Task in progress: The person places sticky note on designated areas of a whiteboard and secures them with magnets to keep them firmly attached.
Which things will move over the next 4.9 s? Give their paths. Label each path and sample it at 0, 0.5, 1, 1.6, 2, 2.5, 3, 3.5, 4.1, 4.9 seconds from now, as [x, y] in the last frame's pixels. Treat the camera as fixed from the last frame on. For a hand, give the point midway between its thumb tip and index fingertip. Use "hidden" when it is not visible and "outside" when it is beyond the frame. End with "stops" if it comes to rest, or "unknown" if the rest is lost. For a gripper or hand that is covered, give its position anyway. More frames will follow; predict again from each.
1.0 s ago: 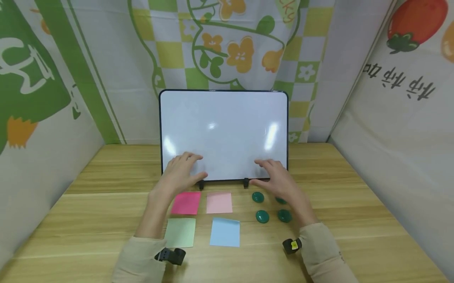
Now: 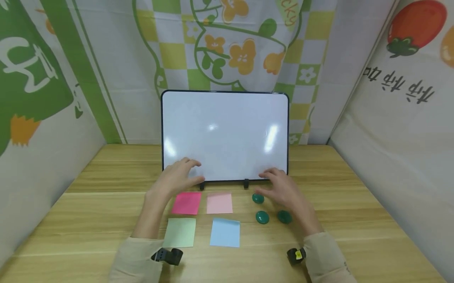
left hand: [197, 171] [196, 180] [193, 187] [191, 189] [191, 189] [191, 190] [188, 191] [183, 193] [178, 192] [180, 188]
right hand: [250, 183] [250, 187] [251, 192] [251, 194] [252, 193] [251, 193] [250, 194] [250, 194] [250, 189] [250, 184]

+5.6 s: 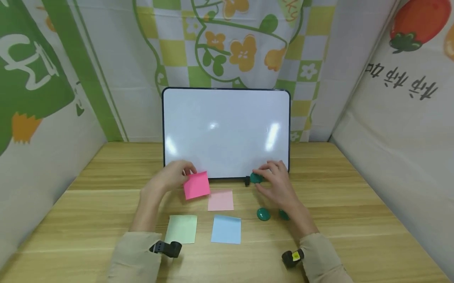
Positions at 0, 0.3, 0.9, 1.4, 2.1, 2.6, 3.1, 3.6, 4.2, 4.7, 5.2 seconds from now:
hot pink sticky note: [196, 186] [198, 184] [198, 171] [199, 157] [193, 143] [188, 140] stops
round green magnet: [256, 178] [254, 175] [247, 169] [244, 169] [238, 169] [233, 169] [228, 166] [222, 158] [213, 150] [205, 148] [199, 142]
left hand: [186, 175] [188, 174] [189, 161] [188, 148] [183, 134] [179, 132] stops
right hand: [248, 177] [245, 175] [238, 170] [234, 170] [229, 169] [225, 169] [220, 166] [214, 159] [206, 150] [198, 148] [193, 142]

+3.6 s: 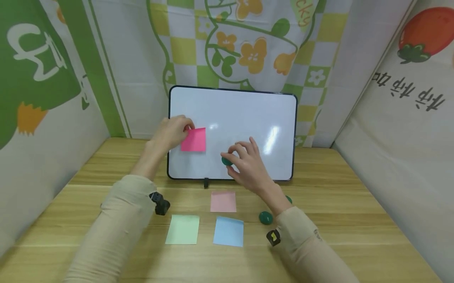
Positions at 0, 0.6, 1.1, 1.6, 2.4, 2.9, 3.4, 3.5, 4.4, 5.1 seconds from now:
round green magnet: [227, 160] [219, 151] [211, 148] [204, 142] [195, 134] stops
right hand: [219, 160] [211, 151] [204, 147] [199, 141] [191, 138] [189, 136] [190, 136] [189, 136] [189, 137] [196, 141]

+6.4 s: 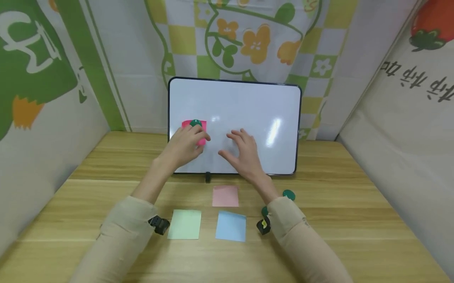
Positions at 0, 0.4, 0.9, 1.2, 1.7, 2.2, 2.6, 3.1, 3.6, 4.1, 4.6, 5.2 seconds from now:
left hand: [200, 144] [204, 149] [210, 158] [212, 161] [215, 168] [219, 173] [221, 176] [221, 181] [221, 184] [222, 186] [219, 187] [217, 186]

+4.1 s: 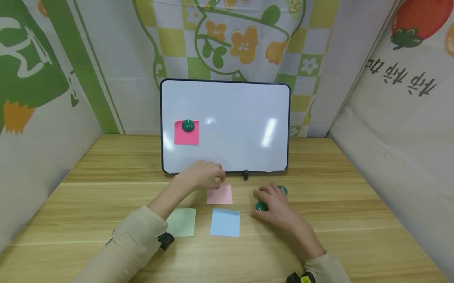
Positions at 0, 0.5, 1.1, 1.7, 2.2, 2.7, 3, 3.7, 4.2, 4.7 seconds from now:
pale pink sticky note: [219, 194] [219, 194] [221, 194] [222, 191] [223, 193] [223, 190] [223, 188] [223, 183] [224, 180] [225, 176]
round green magnet: [262, 208] [262, 207] [262, 207] [261, 206] [261, 203] [260, 202] [259, 199] [254, 195] [252, 193] [248, 187]
left hand: [216, 184] [213, 186] [210, 185] [209, 185] [210, 184] [210, 182] [210, 180] [211, 175] [212, 172] [213, 168]
right hand: [246, 199] [248, 202] [250, 205] [250, 204] [250, 201] [249, 200] [248, 198] [244, 194] [242, 192] [238, 188]

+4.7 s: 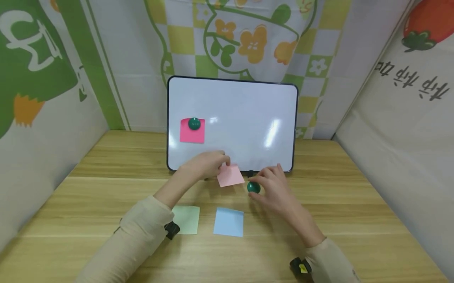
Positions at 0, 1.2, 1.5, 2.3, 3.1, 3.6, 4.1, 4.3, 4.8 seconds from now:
pale pink sticky note: [230, 175] [227, 162] [227, 158] [227, 148] [224, 136] [222, 134] [220, 132] stops
round green magnet: [253, 187] [244, 171] [241, 165] [234, 152] [231, 136] [230, 131] [225, 126] [224, 124] [221, 125]
left hand: [218, 167] [219, 153] [220, 150] [218, 140] [215, 128] [214, 125] [212, 123] stops
right hand: [243, 187] [233, 169] [231, 165] [227, 157] [224, 140] [222, 134] [218, 130] [217, 129] [215, 129]

